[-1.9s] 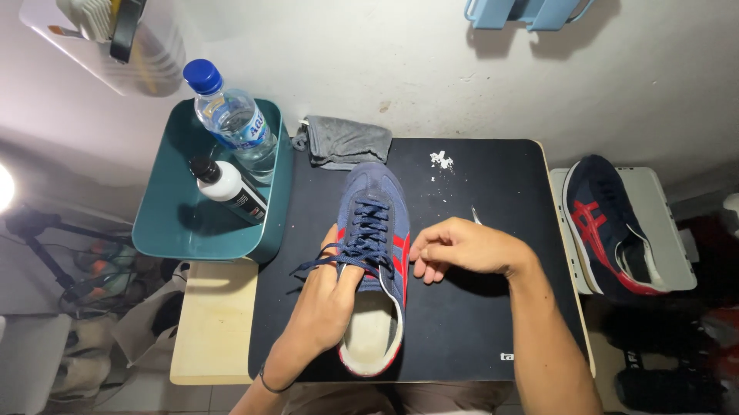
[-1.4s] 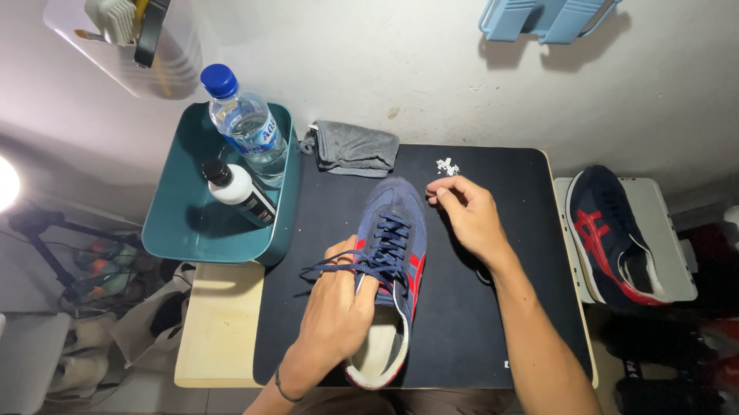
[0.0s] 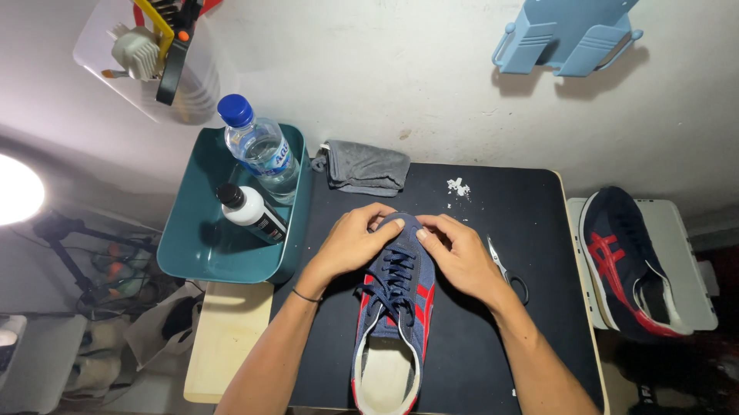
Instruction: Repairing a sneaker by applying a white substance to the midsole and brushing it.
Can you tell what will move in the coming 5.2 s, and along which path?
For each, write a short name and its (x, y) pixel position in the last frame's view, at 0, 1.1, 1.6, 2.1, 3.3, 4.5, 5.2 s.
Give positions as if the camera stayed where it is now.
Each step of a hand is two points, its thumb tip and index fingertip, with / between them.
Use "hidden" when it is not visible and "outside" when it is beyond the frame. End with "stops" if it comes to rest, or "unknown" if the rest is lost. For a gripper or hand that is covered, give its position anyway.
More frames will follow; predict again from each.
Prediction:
navy sneaker with red stripes: (396, 309) (398, 314) (395, 309) (394, 304) (383, 302) (422, 302) (418, 301)
left hand: (401, 222)/(398, 216) (405, 236)/(402, 209) (395, 213)/(401, 206) (387, 205)/(393, 196) (380, 199)/(398, 193) (412, 272)/(413, 185) (408, 229)/(408, 186)
right hand: (419, 231)/(413, 221) (416, 245)/(417, 213) (428, 231)/(415, 208) (427, 283)/(419, 208) (423, 288)/(415, 228) (447, 216)/(418, 210) (439, 214)/(417, 204)

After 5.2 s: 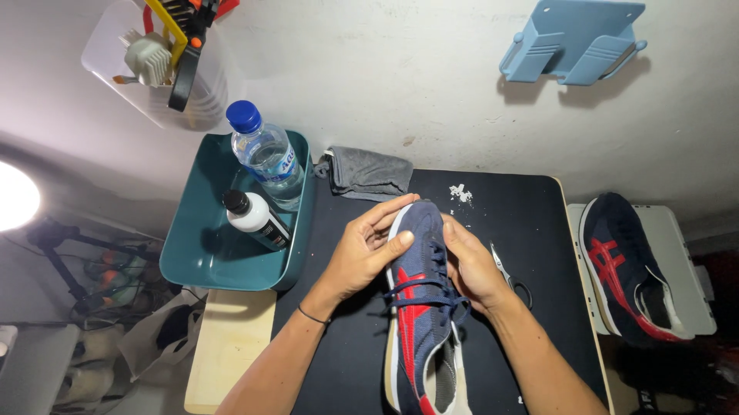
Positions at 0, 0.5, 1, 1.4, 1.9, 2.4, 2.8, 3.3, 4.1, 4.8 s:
navy sneaker with red stripes: (423, 309) (400, 301) (396, 304) (408, 295) (408, 295) (408, 295) (408, 295) (408, 295) (421, 298) (392, 314)
white suede brush with black handle: (150, 59) (150, 59) (150, 59) (150, 59) (149, 64) (109, 10) (289, 94) (463, 193) (461, 195) (449, 225)
left hand: (417, 237)/(415, 194) (385, 223)/(386, 210) (335, 209)/(349, 210) (334, 212)/(344, 203) (323, 206)/(332, 195) (326, 208)/(333, 195) (337, 212)/(349, 203) (390, 216)/(391, 206) (416, 221)/(412, 209) (424, 263)/(430, 224)
right hand: (445, 221)/(422, 211) (421, 237)/(417, 221) (386, 223)/(377, 241) (136, 100)/(118, 97) (133, 54)/(141, 60) (93, 24)/outside (292, 109)/(311, 71) (474, 177)/(452, 171) (455, 204)/(459, 177) (453, 234)/(444, 208)

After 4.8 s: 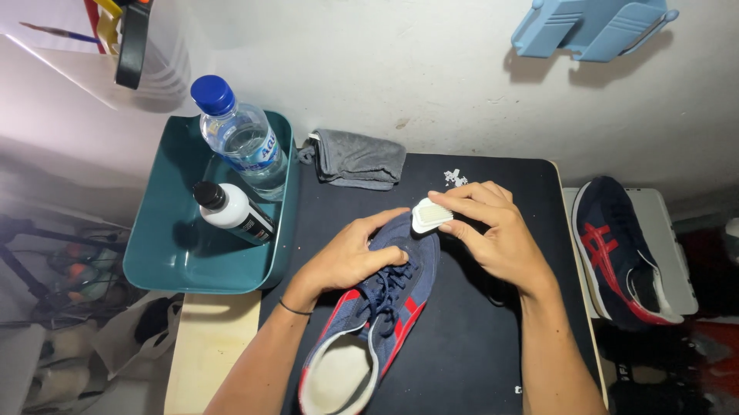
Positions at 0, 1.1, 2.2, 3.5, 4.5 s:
navy sneaker with red stripes: (375, 311) (362, 320) (364, 320) (365, 324) (366, 333)
white suede brush with black handle: (435, 214) (433, 229) (441, 219) (439, 243) (421, 265)
left hand: (409, 259)/(416, 214) (396, 267)/(405, 223) (393, 270)/(402, 224) (395, 277)/(403, 233) (417, 303)/(404, 240)
right hand: (440, 225)/(431, 198) (445, 236)/(436, 215) (451, 228)/(444, 209) (448, 251)/(437, 233) (438, 264)/(424, 249)

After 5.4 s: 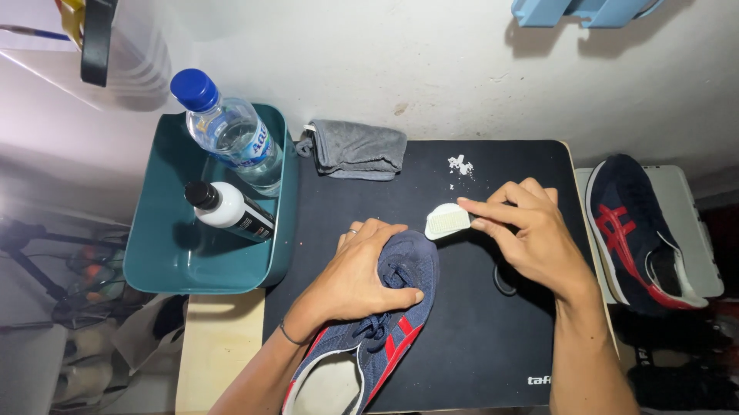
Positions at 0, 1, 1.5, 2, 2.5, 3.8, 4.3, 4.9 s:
white suede brush with black handle: (451, 220) (429, 224) (435, 232) (432, 250) (449, 218) (437, 222) (441, 201) (431, 252)
left hand: (419, 302)/(401, 231) (418, 305)/(399, 237) (416, 302)/(400, 235) (411, 301)/(400, 234) (389, 287)/(399, 231) (385, 276)/(399, 228) (403, 282)/(393, 238) (388, 251)/(396, 241)
right hand: (472, 226)/(460, 206) (452, 226)/(439, 213) (456, 233)/(441, 216) (452, 243)/(437, 230) (475, 222)/(463, 208) (459, 226)/(449, 214) (464, 205)/(451, 209) (441, 236)/(443, 244)

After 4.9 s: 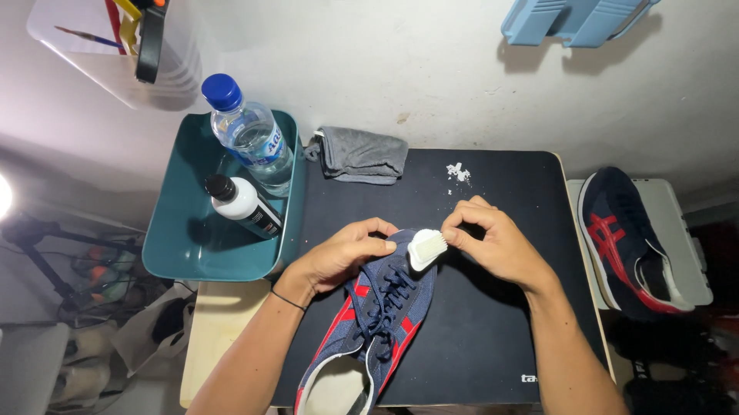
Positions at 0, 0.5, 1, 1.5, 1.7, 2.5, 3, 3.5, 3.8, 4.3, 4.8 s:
white suede brush with black handle: (431, 247) (437, 225) (430, 209) (419, 262) (441, 236) (429, 224) (417, 263) (439, 209) (443, 205) (421, 260) (447, 213)
left hand: (391, 247)/(398, 239) (403, 214)/(415, 237) (397, 234)/(420, 236) (394, 220)/(417, 230) (397, 221)/(408, 229) (409, 224)/(421, 245) (395, 221)/(406, 239) (409, 218)/(421, 246) (410, 224)/(424, 251) (398, 227)/(412, 248) (408, 232)/(428, 260)
right hand: (440, 232)/(442, 240) (451, 211)/(447, 218) (455, 209)/(440, 215) (424, 243)/(432, 244) (450, 218)/(459, 223) (443, 209)/(448, 217) (422, 241)/(433, 246) (458, 196)/(466, 205) (462, 194)/(469, 201) (424, 236)/(432, 243) (463, 196)/(466, 206)

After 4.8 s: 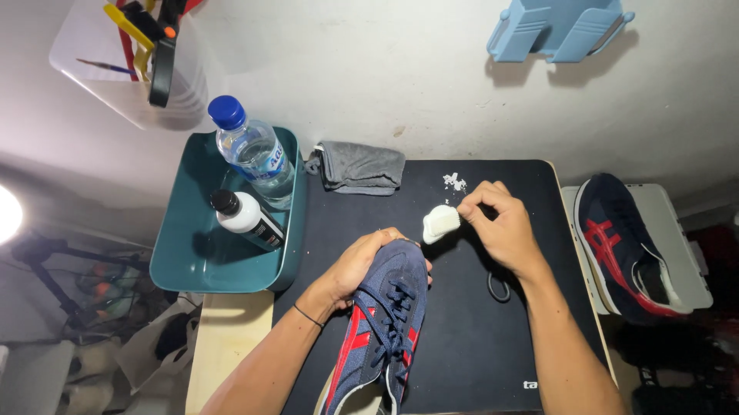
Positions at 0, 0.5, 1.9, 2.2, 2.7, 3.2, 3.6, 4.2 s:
white suede brush with black handle: (443, 222) (414, 248) (432, 227) (433, 239) (443, 217) (432, 232) (422, 253) (422, 244)
left hand: (405, 241)/(426, 268) (406, 243)/(426, 260) (404, 239)/(418, 265) (393, 234)/(403, 255) (397, 238)/(424, 260) (407, 235)/(427, 260) (395, 238)/(411, 250) (399, 242)/(421, 259)
right hand: (458, 205)/(461, 215) (422, 227)/(429, 240) (447, 208)/(453, 219) (451, 210)/(459, 227) (461, 200)/(460, 217) (446, 215)/(450, 227) (428, 231)/(433, 243) (432, 224)/(440, 234)

